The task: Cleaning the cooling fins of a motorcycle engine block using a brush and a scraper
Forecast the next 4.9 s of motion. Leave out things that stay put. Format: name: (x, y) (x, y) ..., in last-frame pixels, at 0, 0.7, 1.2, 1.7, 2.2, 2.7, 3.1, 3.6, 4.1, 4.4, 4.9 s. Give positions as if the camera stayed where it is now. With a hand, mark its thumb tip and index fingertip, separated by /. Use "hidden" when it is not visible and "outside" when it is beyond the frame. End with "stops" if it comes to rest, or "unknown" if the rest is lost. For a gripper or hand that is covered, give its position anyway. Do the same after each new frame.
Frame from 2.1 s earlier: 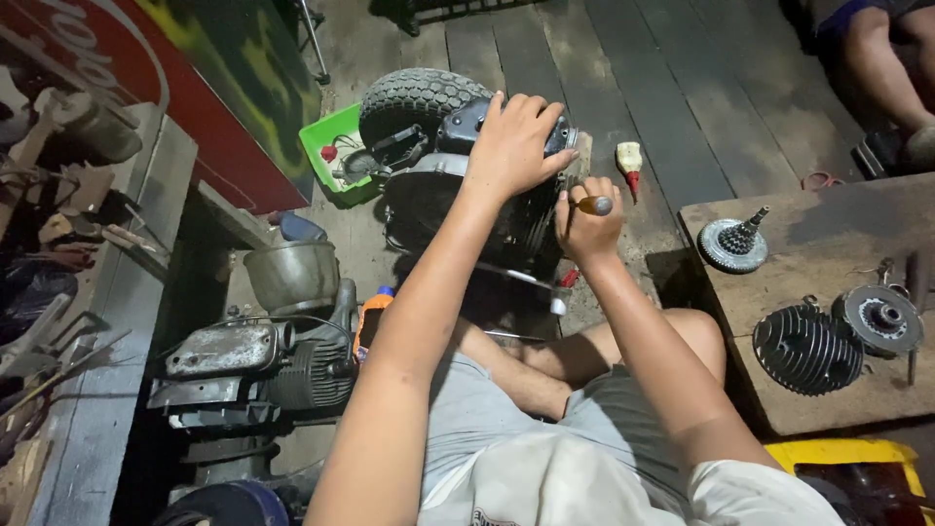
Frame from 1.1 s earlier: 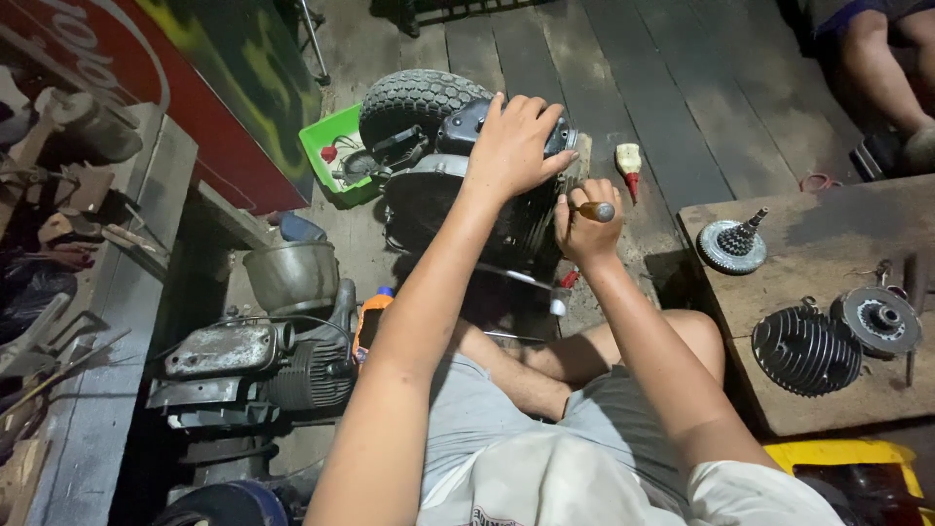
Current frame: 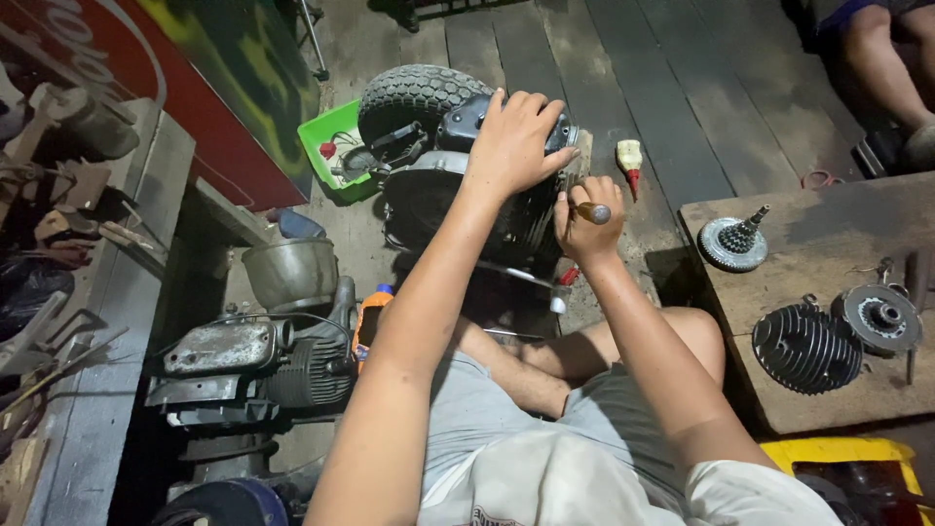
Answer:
scraper with amber handle: (583, 209) (581, 212) (580, 213) (578, 216) (579, 222) (585, 223) (583, 219) (583, 227) (589, 231) (592, 239) (587, 240)

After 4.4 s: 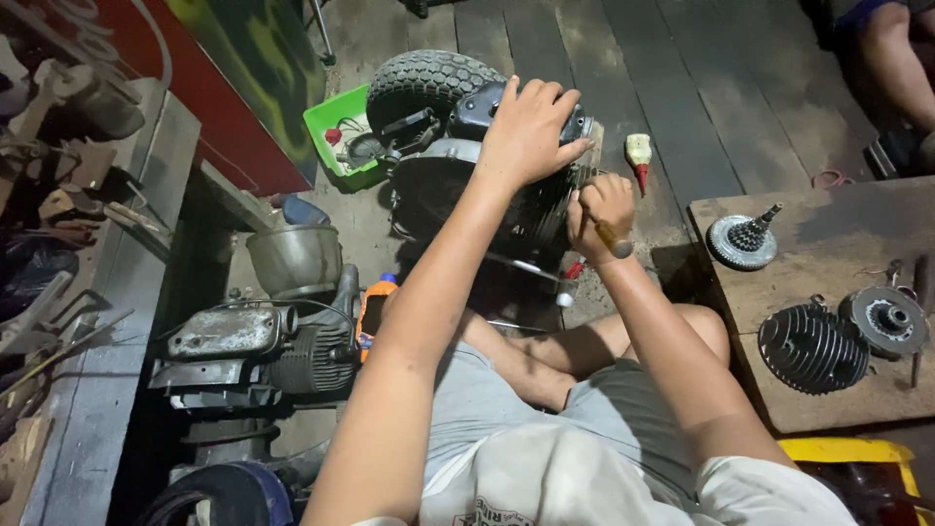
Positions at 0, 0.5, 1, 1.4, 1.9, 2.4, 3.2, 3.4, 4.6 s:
scraper with amber handle: (602, 231) (598, 232) (600, 221) (607, 223) (607, 222) (646, 184) (621, 182) (620, 188) (618, 178)
left hand: (587, 137)/(569, 91) (587, 139)/(570, 91) (588, 140)/(570, 91) (588, 138)/(570, 91) (599, 134)/(571, 90) (604, 126)/(577, 87) (608, 120)/(578, 88) stops
right hand: (572, 192)/(578, 198) (571, 196)/(578, 200) (568, 200)/(578, 205) (574, 195)/(580, 201) (571, 192)/(578, 196) (585, 181)/(592, 182) (578, 188)/(582, 185) stops

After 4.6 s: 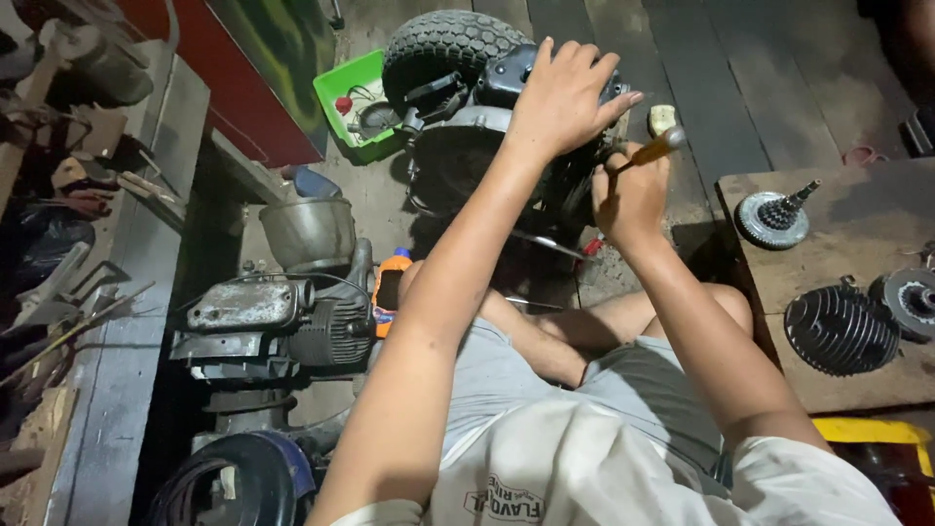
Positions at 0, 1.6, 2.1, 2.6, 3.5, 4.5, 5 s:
scraper with amber handle: (643, 155) (625, 113) (617, 107) (612, 117) (607, 119) (549, 57) (609, 105)
wire brush with red handle: (590, 247) (590, 247) (590, 247) (590, 247) hidden (632, 192) (619, 174)
left hand: (636, 92)/(606, 56) (661, 135)/(680, 90) (656, 119)/(653, 105) (651, 123)/(652, 93) (641, 119)/(640, 90) (603, 38)/(598, 54) (623, 73)/(599, 82)
right hand: (600, 167)/(605, 166) (604, 136)/(612, 142) (612, 237)/(625, 255) (619, 253)/(612, 265) (616, 223)/(613, 227) (625, 210)/(643, 190) (619, 175)/(636, 160)

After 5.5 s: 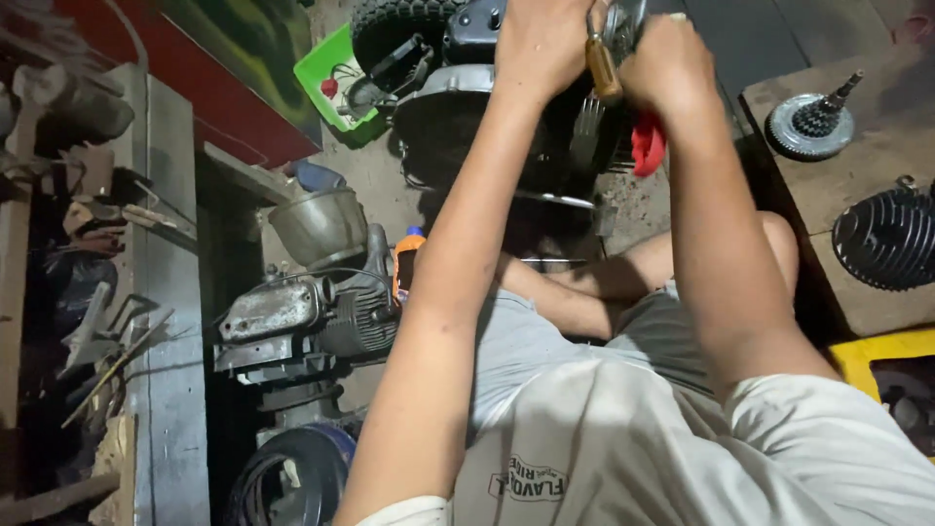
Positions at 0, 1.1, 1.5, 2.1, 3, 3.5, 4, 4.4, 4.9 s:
scraper with amber handle: (596, 48) (569, 64) (569, 63) (566, 51) (568, 49) (568, 55) (567, 50) (566, 52) (576, 52)
wire brush with red handle: (634, 70) (612, 124) (611, 119) (614, 74) (613, 93) (602, 103) (605, 83) (607, 80) (608, 94)
left hand: (589, 8)/outside (576, 18)/(574, 8) (572, 14)/(567, 3) (564, 2)/outside outside (560, 4)/outside outside (562, 0)/outside (571, 3)/outside
right hand: (637, 69)/(648, 56) (604, 107)/(625, 61) (600, 99)/(620, 60) (600, 69)/(624, 63) (590, 68)/(611, 60) (590, 73)/(612, 64) (591, 55)/(610, 62) (594, 39)/(612, 52) (598, 94)/(621, 18)

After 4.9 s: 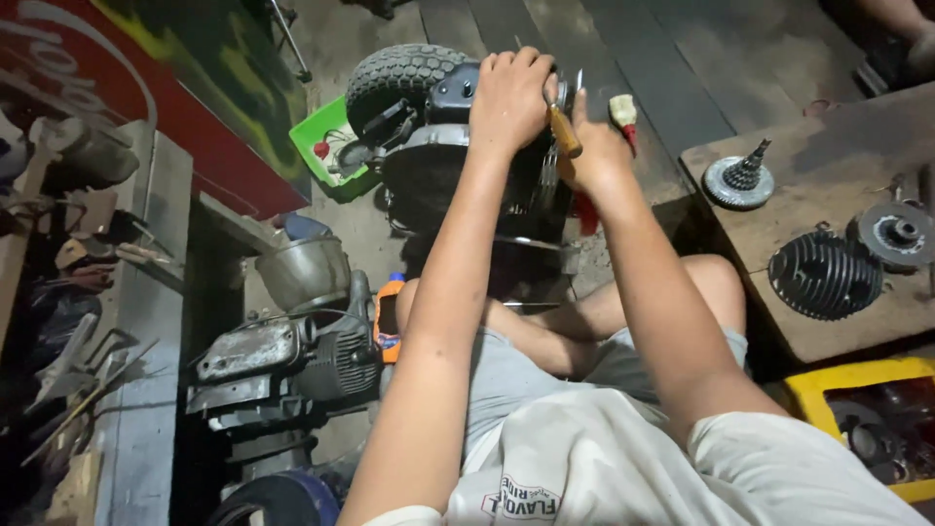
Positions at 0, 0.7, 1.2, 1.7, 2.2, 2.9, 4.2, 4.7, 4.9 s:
wire brush with red handle: (583, 150) (591, 131) (588, 148) (582, 148) (582, 151) (578, 148) (576, 162) (578, 154) (582, 152)
right hand: (575, 149)/(590, 91) (585, 124)/(604, 82) (571, 141)/(594, 95) (570, 138)/(594, 98) (571, 140)/(596, 98) (562, 119)/(593, 97) (561, 161)/(585, 108) (566, 144)/(588, 100) (567, 134)/(590, 117)

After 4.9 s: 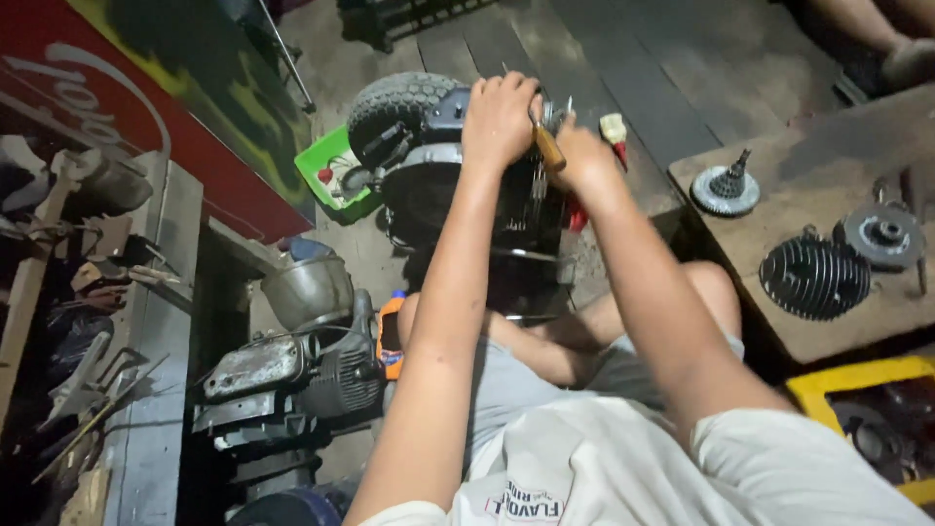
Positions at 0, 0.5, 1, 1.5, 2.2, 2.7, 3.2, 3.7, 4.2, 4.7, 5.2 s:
wire brush with red handle: (573, 161) (571, 167) (566, 174) (566, 158) (563, 145) (571, 133) (566, 139) (570, 166) (575, 134) (569, 182) (568, 136)
right hand: (557, 144)/(579, 128) (559, 157)/(578, 113) (554, 168)/(576, 126) (557, 148)/(574, 103) (550, 123)/(570, 92) (565, 137)/(571, 156) (555, 114)/(572, 98) (560, 162)/(577, 116) (548, 123)/(563, 121) (554, 178)/(572, 128) (564, 135)/(568, 155)

